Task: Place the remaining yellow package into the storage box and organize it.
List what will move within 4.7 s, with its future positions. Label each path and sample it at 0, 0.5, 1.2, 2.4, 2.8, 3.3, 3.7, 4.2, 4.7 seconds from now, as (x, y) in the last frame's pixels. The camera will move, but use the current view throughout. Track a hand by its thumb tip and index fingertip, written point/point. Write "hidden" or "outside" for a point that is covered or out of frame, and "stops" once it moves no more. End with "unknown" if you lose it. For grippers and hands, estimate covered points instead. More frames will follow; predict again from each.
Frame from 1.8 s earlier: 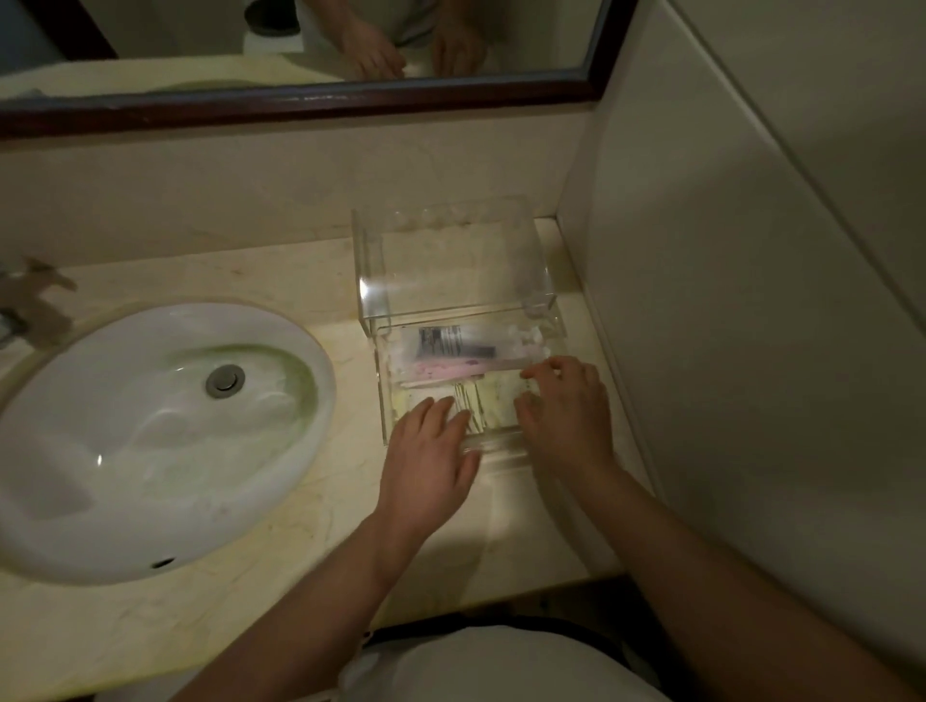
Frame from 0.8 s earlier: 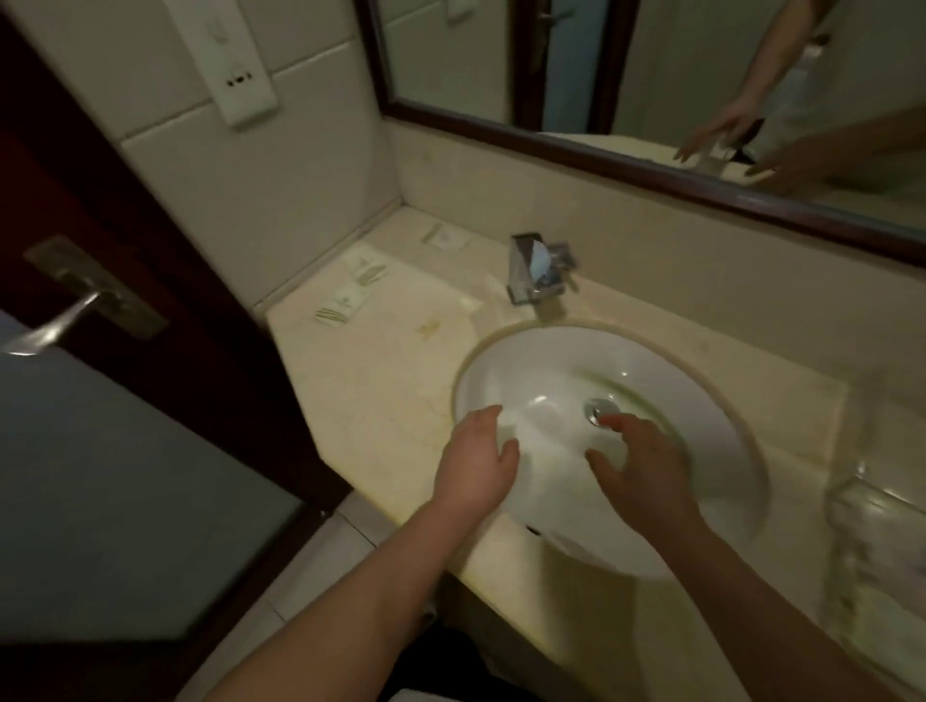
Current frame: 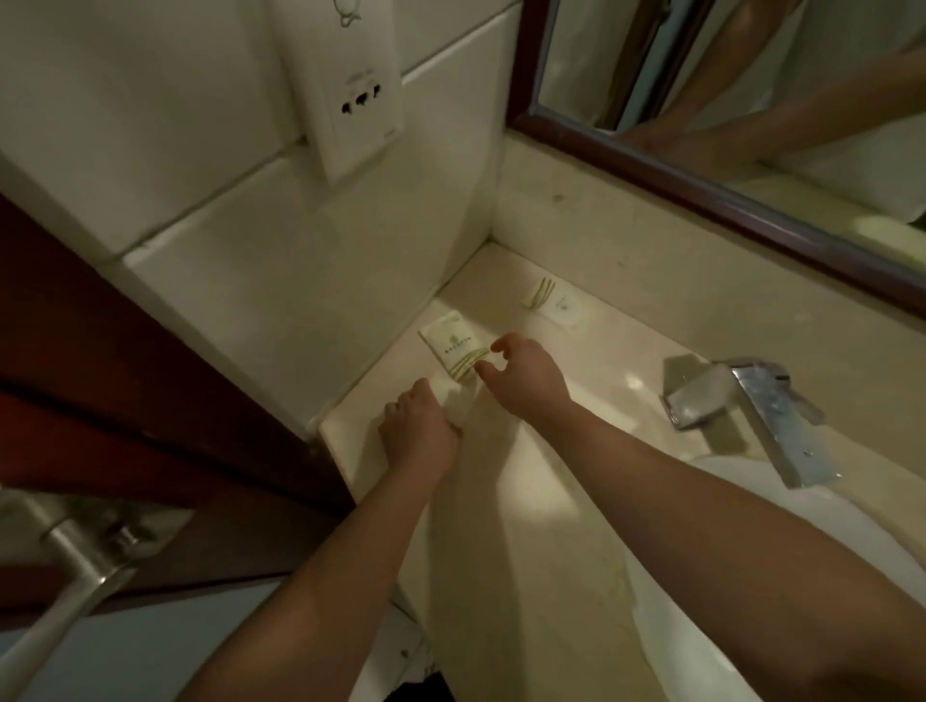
pale yellow striped packet: (440, 397) (439, 383) (487, 386) outside outside outside outside outside outside
pale yellow striped packet: (454, 344) (489, 310) (589, 332) outside outside outside outside outside outside
pale yellow striped packet: (557, 302) (557, 302) (557, 317) outside outside hidden hidden hidden hidden
left hand: (447, 419)/(426, 383) (433, 383)/(439, 385) (479, 385)/(487, 383) outside outside outside outside outside outside
right hand: (479, 361)/(496, 344) (493, 321)/(501, 334) (584, 347)/(584, 344) outside outside outside outside outside outside

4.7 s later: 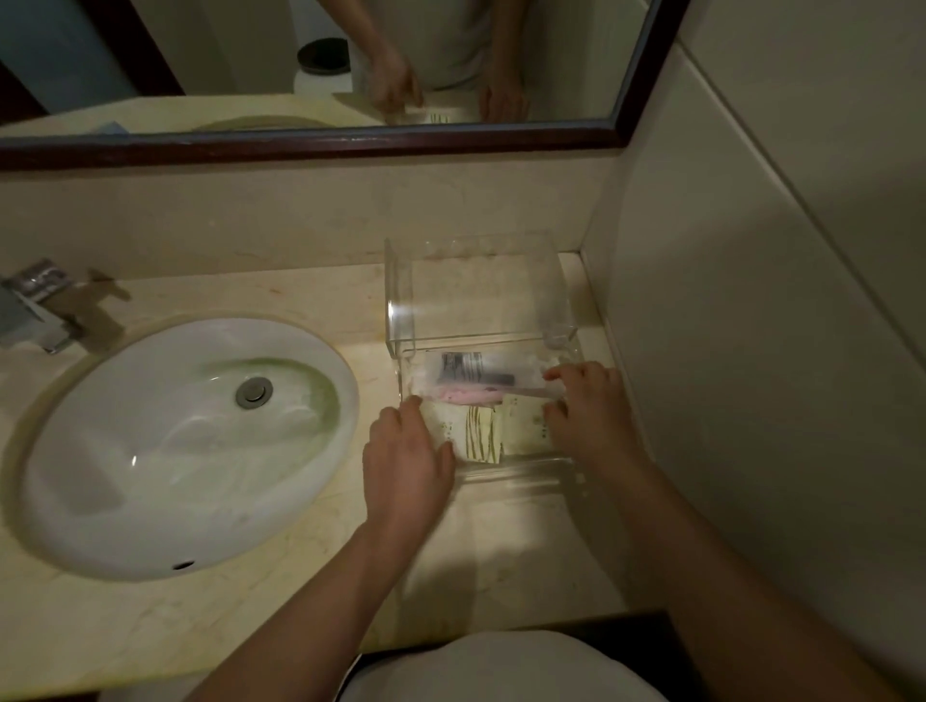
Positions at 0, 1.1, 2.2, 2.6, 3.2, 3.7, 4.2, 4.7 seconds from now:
pale yellow striped packet: (464, 433) (474, 431) (440, 315) stops
pale yellow striped packet: (530, 427) (535, 422) (506, 312) stops
clear plastic storage box drawer: (492, 407) (492, 407) (491, 397) (488, 381) (482, 358) (479, 344) (477, 331) (478, 328)
left hand: (449, 448)/(417, 405) (505, 476)/(483, 417) (400, 423)/(425, 424) (405, 393)/(415, 384) (417, 369)/(411, 362) (450, 385)/(386, 337) (453, 388)/(387, 317) (428, 346)/(378, 324)
right hand: (555, 410)/(548, 379) (517, 451)/(505, 427) (583, 389)/(570, 395) (577, 377)/(566, 375) (544, 338)/(552, 354) (521, 344)/(577, 329) (526, 334)/(579, 314) (503, 354)/(568, 308)

